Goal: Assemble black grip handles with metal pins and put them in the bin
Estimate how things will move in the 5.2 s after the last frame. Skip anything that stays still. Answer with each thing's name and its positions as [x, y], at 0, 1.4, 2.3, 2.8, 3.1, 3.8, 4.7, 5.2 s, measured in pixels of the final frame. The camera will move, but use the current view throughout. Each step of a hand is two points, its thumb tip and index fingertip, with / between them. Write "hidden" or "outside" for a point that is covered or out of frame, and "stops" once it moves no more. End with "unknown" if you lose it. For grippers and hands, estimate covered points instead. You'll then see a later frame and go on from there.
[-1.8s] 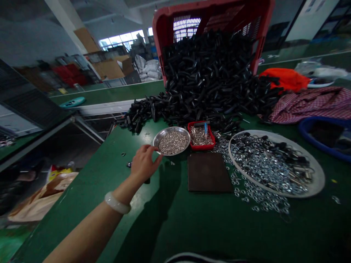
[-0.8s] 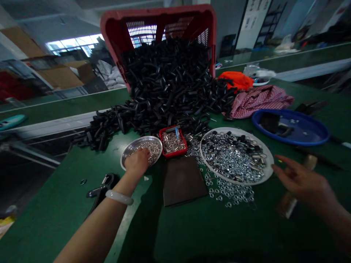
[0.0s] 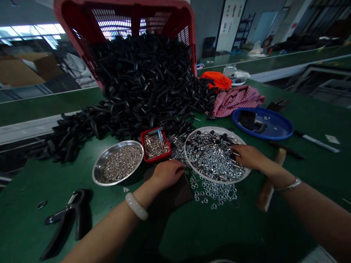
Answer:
black plastic grip handle: hidden [185, 129] [177, 179] [192, 158] [206, 153] [189, 160] [176, 167] [174, 170]
silver metal spring: hidden hidden hidden hidden [215, 150] [209, 156] [186, 165] [185, 161]
left hand: [184, 171]/[184, 170] [184, 132]/[183, 126] [186, 170]/[185, 167] [204, 158]/[202, 159] [214, 161]/[208, 157] [201, 155]/[200, 155] [187, 158]/[184, 155] [183, 161]/[180, 157]
right hand: [236, 155]/[230, 151] [222, 153]/[219, 147] [213, 157]/[210, 152] [210, 154]/[209, 156] [215, 150]/[213, 148] [213, 159]/[212, 154] [188, 168]/[188, 162] [190, 164]/[188, 164]

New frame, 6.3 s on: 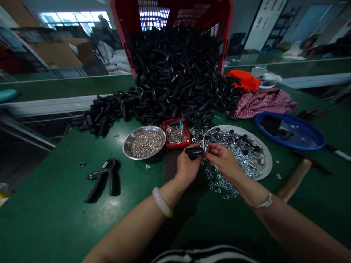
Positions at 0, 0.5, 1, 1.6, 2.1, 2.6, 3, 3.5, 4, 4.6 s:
black plastic grip handle: [192, 156] [191, 171] [190, 174] [186, 163] [191, 169] [193, 169] [197, 171] [197, 172] [190, 170] [185, 165]
silver metal spring: [206, 148] [206, 145] [200, 151] hidden hidden hidden hidden [191, 154] hidden hidden
adjusting screw with black knob: hidden hidden hidden hidden hidden hidden hidden hidden [200, 135] [195, 143]
left hand: [203, 155]/[199, 145] [197, 156]/[199, 158] [196, 152]/[199, 166] [185, 148]/[192, 151] [191, 152]/[198, 157] [193, 153]/[200, 158] [197, 154]/[204, 159] [197, 150]/[200, 157] [192, 150]/[196, 156] [185, 146]/[191, 153]
right hand: [204, 155]/[204, 147] [205, 149]/[202, 140] [200, 154]/[194, 150] [219, 157]/[213, 157] [217, 156]/[214, 158] [216, 153]/[216, 155] [213, 153]/[209, 147] [202, 157]/[198, 154] [202, 138]/[201, 135] [197, 142]/[193, 137]

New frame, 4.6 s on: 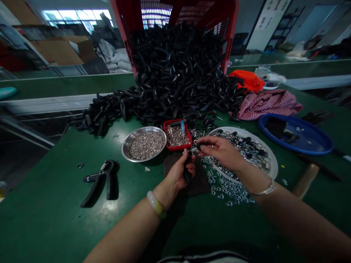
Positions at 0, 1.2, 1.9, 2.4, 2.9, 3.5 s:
black plastic grip handle: [187, 169] [185, 172] [180, 177] [174, 181] [175, 168] [179, 168]
silver metal spring: hidden [184, 151] [181, 153] [178, 157] [183, 156] [196, 161]
adjusting screw with black knob: [198, 146] [193, 160] [191, 161] [190, 163] [186, 164] [188, 167]
left hand: [187, 148]/[193, 156] [191, 156]/[189, 161] [190, 158]/[187, 162] [188, 156]/[185, 162] [198, 165]/[190, 164] [190, 177]/[186, 157]
right hand: [200, 145]/[195, 139] [196, 161]/[199, 164] [196, 159]/[198, 172] [193, 161]/[196, 171] [195, 159]/[199, 183] [193, 163]/[194, 160]

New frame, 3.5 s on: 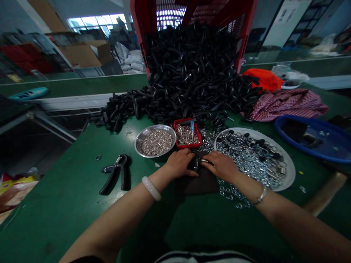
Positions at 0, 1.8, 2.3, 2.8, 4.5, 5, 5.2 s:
black plastic grip handle: [189, 165] [195, 164] [195, 164] [195, 164] [203, 160] [185, 171] [186, 169]
silver metal spring: [205, 161] [205, 162] [205, 162] [205, 162] [213, 153] [196, 152] [198, 152]
left hand: [199, 176]/[194, 156] [188, 139]/[184, 138] [202, 154]/[197, 154] [203, 158]/[196, 158] [218, 170]/[201, 149] [143, 126]/[144, 129] [152, 122]/[150, 129]

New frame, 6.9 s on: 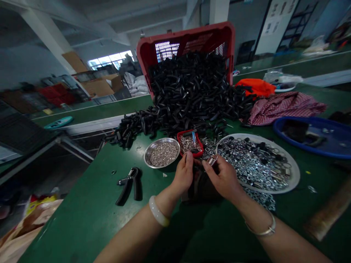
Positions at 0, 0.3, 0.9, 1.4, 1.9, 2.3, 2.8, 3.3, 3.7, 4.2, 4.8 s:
black plastic grip handle: [206, 179] [204, 176] [201, 176] [203, 168] [193, 176] stops
black plastic grip handle: [191, 179] [192, 171] [196, 166] [198, 158] [195, 162] [200, 164] stops
silver metal spring: [212, 161] [210, 158] [204, 164] [205, 167] [205, 170] stops
small metal pin: hidden hidden hidden hidden hidden hidden [196, 142] [207, 155] [209, 165] [210, 166] hidden
left hand: [189, 151]/[197, 161] [196, 152]/[198, 160] [198, 154]/[199, 167] [210, 169]/[196, 150] [205, 189]/[200, 158] [202, 181]/[200, 158] [186, 147]/[184, 147] [192, 152]/[192, 153] [199, 165]/[199, 166] [201, 168]/[203, 162] [206, 191]/[201, 167]
right hand: [203, 163]/[204, 163] [202, 160]/[203, 161] [198, 165]/[201, 166] [201, 154]/[200, 158] [193, 148]/[194, 150] [187, 147]/[187, 147] [196, 143]/[196, 143] [211, 163]/[206, 158] [210, 166]/[210, 167] [211, 166]/[210, 167] [213, 173]/[209, 166]

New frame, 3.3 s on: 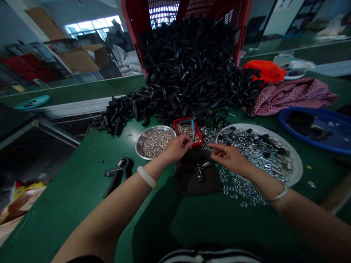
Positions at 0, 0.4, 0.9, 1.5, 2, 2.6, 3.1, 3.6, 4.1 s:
wooden-handled hammer: [336, 196] [336, 196] [336, 196] [336, 196] [340, 202] [257, 179] [259, 171] [304, 189] outside
black plastic grip handle: [188, 170] [188, 170] [188, 170] [188, 170] [188, 170] [188, 170] [188, 170] [196, 180] [195, 171]
black plastic grip handle: [191, 156] [191, 156] [191, 156] [191, 156] [191, 156] [191, 156] [191, 156] [191, 164] [197, 164]
adjusting screw with black knob: [200, 175] [200, 175] [200, 175] [200, 175] [200, 175] [200, 175] [200, 175] [200, 174] [198, 167]
small metal pin: [207, 147] [209, 159] [210, 159] hidden hidden hidden hidden hidden hidden
left hand: [191, 144]/[191, 144] [198, 158]/[198, 159] [200, 161]/[203, 155] [205, 187]/[200, 160] [205, 185]/[199, 153] [204, 186]/[200, 154] [204, 187]/[199, 153] [202, 182]/[198, 161] [200, 173]/[197, 160]
right hand: [211, 156]/[207, 151] [211, 159]/[210, 160] [211, 159]/[210, 160] [213, 166]/[209, 159] [310, 183]/[324, 171] [272, 208]/[269, 179] [272, 197]/[268, 170] unknown

